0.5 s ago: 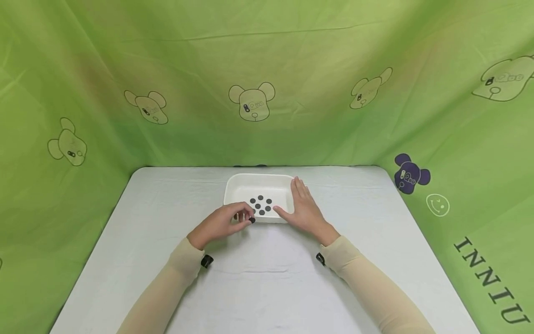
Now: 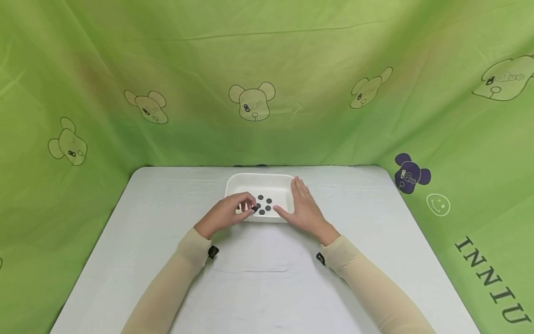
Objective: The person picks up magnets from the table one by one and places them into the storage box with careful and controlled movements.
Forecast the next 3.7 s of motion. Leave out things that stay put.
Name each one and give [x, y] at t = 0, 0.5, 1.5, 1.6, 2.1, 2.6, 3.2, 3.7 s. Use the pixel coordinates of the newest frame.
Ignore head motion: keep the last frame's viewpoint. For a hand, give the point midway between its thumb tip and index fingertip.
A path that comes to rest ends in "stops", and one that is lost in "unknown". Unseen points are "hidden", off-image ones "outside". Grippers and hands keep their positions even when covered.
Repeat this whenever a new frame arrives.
small round black magnet: [255, 209] [260, 202] [272, 193] [274, 193] [280, 195] [282, 200] stops
left hand: [268, 210] [273, 204] [286, 194] [287, 194] [294, 195] [296, 201] stops

